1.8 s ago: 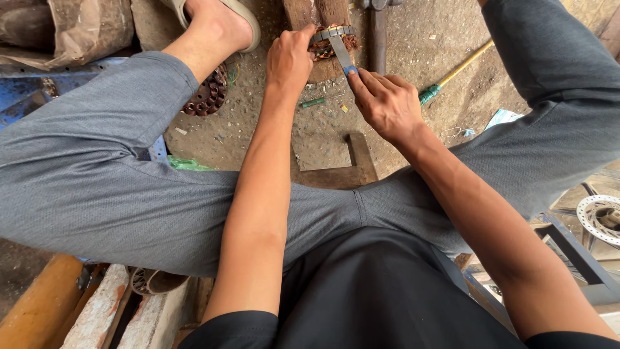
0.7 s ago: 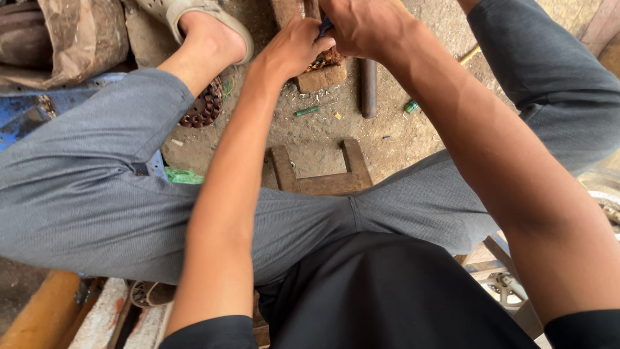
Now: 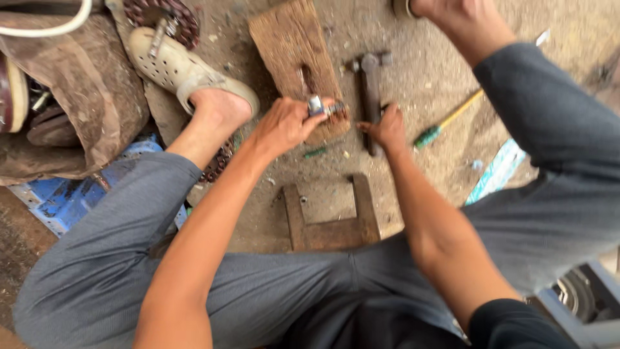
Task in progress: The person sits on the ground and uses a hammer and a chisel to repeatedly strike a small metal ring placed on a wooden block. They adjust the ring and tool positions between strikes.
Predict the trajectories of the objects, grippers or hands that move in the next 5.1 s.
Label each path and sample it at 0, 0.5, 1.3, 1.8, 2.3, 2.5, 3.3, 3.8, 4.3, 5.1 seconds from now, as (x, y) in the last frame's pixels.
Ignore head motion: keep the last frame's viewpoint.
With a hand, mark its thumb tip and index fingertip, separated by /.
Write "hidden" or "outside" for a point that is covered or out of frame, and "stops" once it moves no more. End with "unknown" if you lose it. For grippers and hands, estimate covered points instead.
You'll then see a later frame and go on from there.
ball-peen hammer with wooden handle: (371, 97) (377, 129) (354, 214) (376, 194) (485, 176) (359, 180) (470, 174) (422, 216) (405, 200) (425, 179)
blue-handled chisel: (316, 107) (318, 108) (324, 117) (324, 110) (328, 110) (334, 119) (313, 97) (310, 95) (329, 117) (331, 123)
left hand: (323, 116)/(330, 101) (323, 120)/(330, 108) (328, 123)/(328, 117) (326, 119)/(333, 110) (329, 118)/(325, 115) (329, 127)/(330, 119) (322, 117)/(322, 112) (326, 115)/(328, 108) (326, 118)/(337, 102) (322, 126)/(331, 109)
right hand: (355, 119)/(386, 100) (387, 110)/(388, 125) (403, 234)/(417, 216) (439, 233)/(458, 213) (439, 235)/(449, 220) (426, 213)/(442, 204) (461, 236)/(465, 229) (426, 259)/(432, 255) (426, 235)/(440, 220) (427, 235)/(439, 222)

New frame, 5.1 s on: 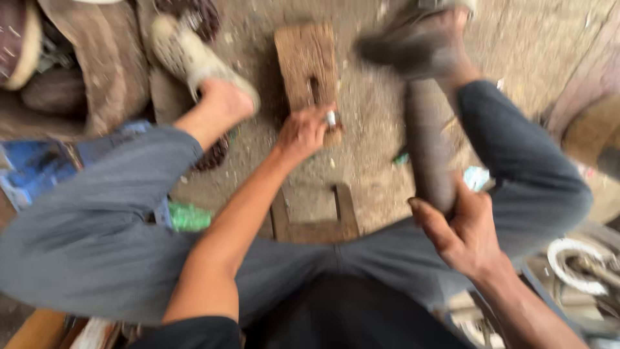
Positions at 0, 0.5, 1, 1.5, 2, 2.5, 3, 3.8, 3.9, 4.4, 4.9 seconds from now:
ball-peen hammer with wooden handle: (426, 126) (367, 162) (425, 138) (486, 152) (494, 204) (489, 195) (485, 196) (392, 166) (392, 170) (386, 163) (378, 161)
blue-handled chisel: (330, 118) (331, 120) (331, 121) (328, 118) (314, 94) (306, 111) (318, 114) (327, 114) (329, 119) (332, 131) (331, 125)
left hand: (322, 121)/(332, 106) (323, 122)/(333, 106) (323, 124)/(331, 112) (336, 122)/(333, 106) (322, 106)/(312, 102) (318, 124)/(318, 118) (323, 128)/(323, 120) (326, 131)/(330, 120) (328, 132)/(333, 118) (330, 127)/(338, 126) (329, 129)/(330, 127)
right hand: (412, 200)/(420, 193) (391, 210)/(406, 198) (412, 202)/(425, 198) (466, 208)/(465, 215) (474, 244)/(468, 246) (473, 237)/(467, 238) (465, 237)/(464, 242) (391, 218)/(399, 216) (392, 220)/(403, 219) (405, 222)/(414, 203) (410, 209)/(425, 194)

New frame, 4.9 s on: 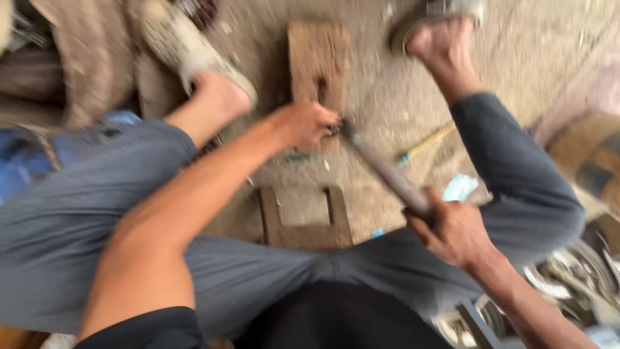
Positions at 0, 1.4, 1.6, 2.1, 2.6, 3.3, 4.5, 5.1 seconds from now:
ball-peen hammer with wooden handle: (383, 170) (526, 245) (526, 237) (530, 237) (524, 238) (521, 234) (368, 168) (374, 187)
blue-handled chisel: (334, 128) (320, 100) (316, 98) (304, 54) (301, 125) (320, 127) hidden (323, 150)
left hand: (331, 132)/(332, 130) (323, 120)/(312, 111) (319, 119)/(316, 110) (320, 66)/(318, 65) (313, 136)/(317, 127) (333, 125)/(321, 138) (331, 129)/(323, 122) (327, 143)/(330, 130)
right hand: (413, 221)/(429, 206) (499, 285)/(485, 276) (500, 283)/(485, 272) (506, 281)/(487, 272) (508, 284)/(487, 278) (501, 280)/(484, 278) (408, 223)/(416, 203) (403, 238)/(406, 224)

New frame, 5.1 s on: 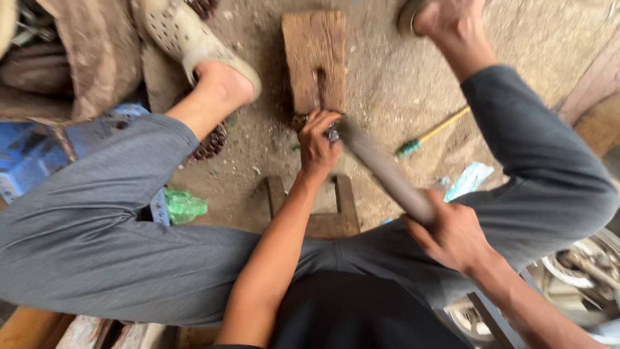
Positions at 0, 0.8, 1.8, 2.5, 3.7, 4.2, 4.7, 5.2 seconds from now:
ball-peen hammer with wooden handle: (383, 172) (380, 178) (519, 246) (528, 239) (519, 242) (521, 241) (507, 252) (500, 254)
blue-handled chisel: (331, 135) (324, 138) (314, 108) (306, 110) (348, 141) (350, 157) (343, 178) (320, 156)
left hand: (335, 128)/(338, 115) (334, 126)/(333, 117) (337, 79)/(323, 96) (321, 110)/(317, 106) (346, 137)/(343, 126) (355, 152)/(347, 146) (351, 181)/(348, 172) (329, 147)/(326, 142)
right hand: (412, 224)/(416, 209) (413, 228)/(420, 205) (485, 282)/(483, 281) (506, 272)/(494, 279) (505, 273)/(492, 277) (505, 271)/(489, 276) (498, 283)/(481, 284) (491, 287)/(471, 285)

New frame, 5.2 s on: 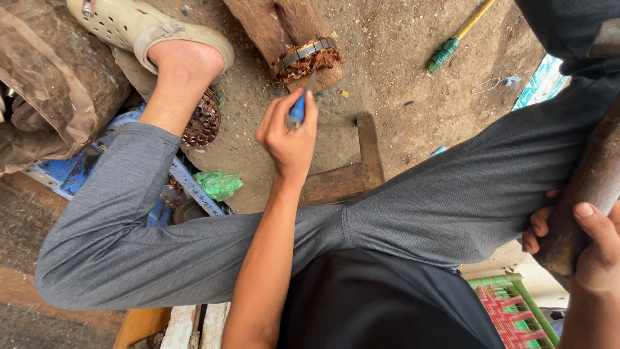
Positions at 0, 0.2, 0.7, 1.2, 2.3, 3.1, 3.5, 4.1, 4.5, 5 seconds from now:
ball-peen hammer with wooden handle: (593, 170) (590, 170) (597, 166) (605, 159) (335, 17) stops
blue-handled chisel: (299, 107) (303, 93) (313, 87) (299, 68) (341, 107) (334, 97) (328, 104) (309, 82) (309, 59) (312, 52)
left hand: (307, 92)/(300, 88) (309, 85)/(300, 80) (317, 77)/(309, 74) (313, 61)/(308, 61) (330, 99)/(336, 90) (292, 86)/(286, 63) (292, 87)/(288, 62) (292, 71)/(283, 46) (298, 69)/(284, 36) (299, 68)/(282, 36)
right hand: (584, 213)/(555, 211) (585, 211)/(553, 210) (589, 209)/(559, 208) (588, 198)/(561, 202) (352, 118)/(330, 81) (338, 109)/(328, 88) (333, 115)/(323, 94) (314, 91)/(316, 81) (307, 57)/(316, 61) (313, 58)/(317, 52)

